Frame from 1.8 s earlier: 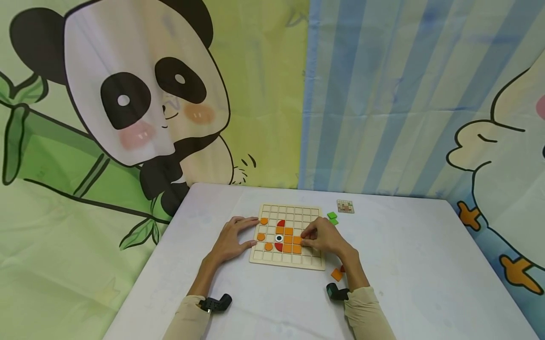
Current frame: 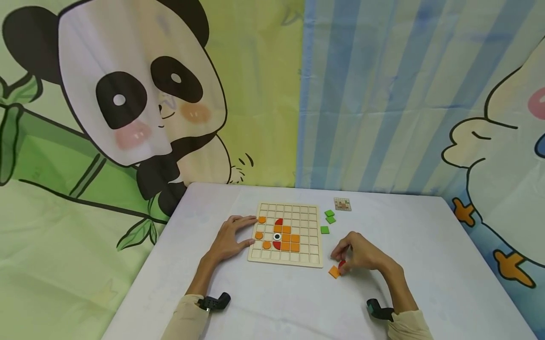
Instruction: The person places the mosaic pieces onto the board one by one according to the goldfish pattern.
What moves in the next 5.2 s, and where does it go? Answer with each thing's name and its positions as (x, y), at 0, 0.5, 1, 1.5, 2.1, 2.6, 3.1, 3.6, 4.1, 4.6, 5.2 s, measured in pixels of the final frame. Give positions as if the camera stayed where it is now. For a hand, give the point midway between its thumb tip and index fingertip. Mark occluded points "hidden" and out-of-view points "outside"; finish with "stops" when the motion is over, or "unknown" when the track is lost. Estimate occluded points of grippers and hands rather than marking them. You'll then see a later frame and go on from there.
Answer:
orange square tile: (335, 272) (335, 272) (335, 271) (335, 271) (332, 265) (329, 257) (326, 251) (323, 247) (318, 243) (312, 236) (302, 232)
right hand: (334, 267) (337, 272) (336, 273) (337, 274) (335, 268) (331, 259) (327, 255) (324, 250) (319, 246) (313, 239) (303, 235)

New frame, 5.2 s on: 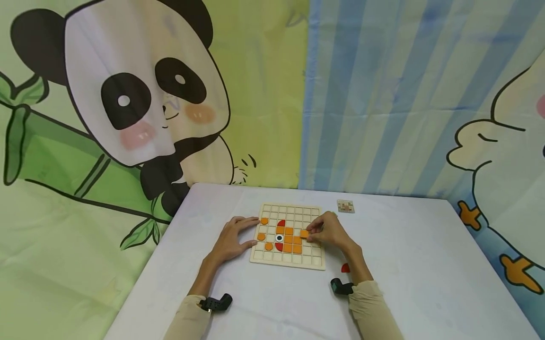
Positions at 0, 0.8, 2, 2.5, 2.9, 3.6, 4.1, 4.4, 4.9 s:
right hand: (305, 236) (300, 234) (298, 232) (298, 233) (303, 233) (319, 241) (329, 247) (335, 252) (346, 266)

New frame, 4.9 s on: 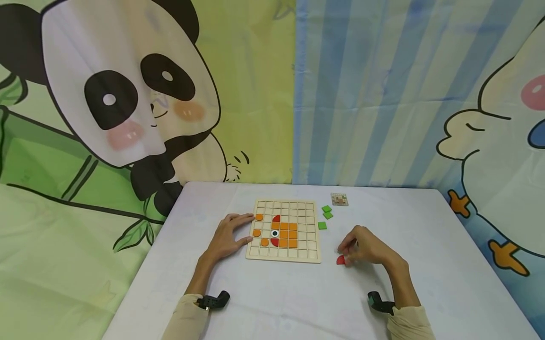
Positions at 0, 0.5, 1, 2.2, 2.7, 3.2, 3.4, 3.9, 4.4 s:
red quarter-circle tile: (341, 261) (340, 260) (334, 254) (334, 252) (335, 254) (335, 254) (334, 253) (331, 250) (324, 247)
right hand: (341, 259) (342, 263) (338, 262) (334, 257) (334, 257) (334, 257) (333, 255) (330, 253) (323, 249)

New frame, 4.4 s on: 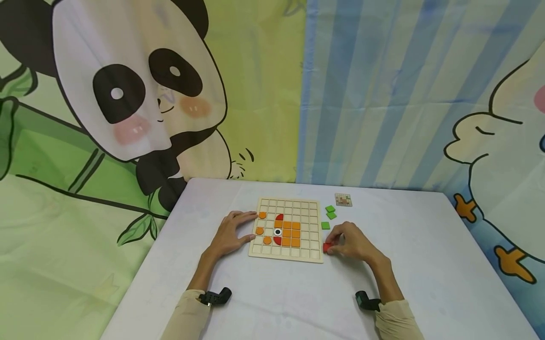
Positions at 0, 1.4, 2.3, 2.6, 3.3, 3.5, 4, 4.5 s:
red quarter-circle tile: (327, 247) (307, 243) stops
right hand: (326, 250) (305, 244) (302, 245) (301, 243) (313, 235) (318, 232) (325, 227) (326, 227)

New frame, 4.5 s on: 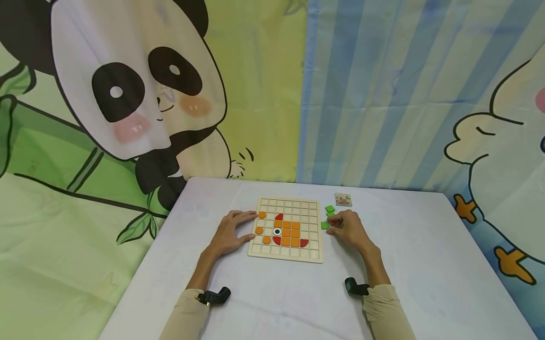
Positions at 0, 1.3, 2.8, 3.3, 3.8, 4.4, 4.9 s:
green square tile: (325, 226) (325, 226) (318, 221) (314, 219) stops
right hand: (326, 227) (326, 227) (319, 222) (315, 221) (313, 220) (316, 218) (324, 217)

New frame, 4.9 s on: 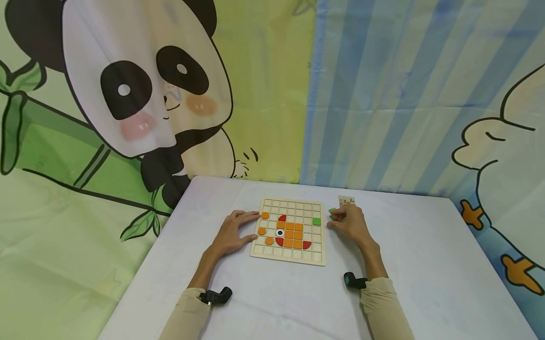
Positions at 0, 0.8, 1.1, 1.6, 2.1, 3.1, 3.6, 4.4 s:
green square tile: hidden (334, 217) (334, 217) (334, 217) (335, 220) (328, 220) (321, 220) (313, 220)
right hand: (328, 220) (334, 221) (334, 221) (335, 221) (337, 223) (330, 222) (323, 222) (314, 222)

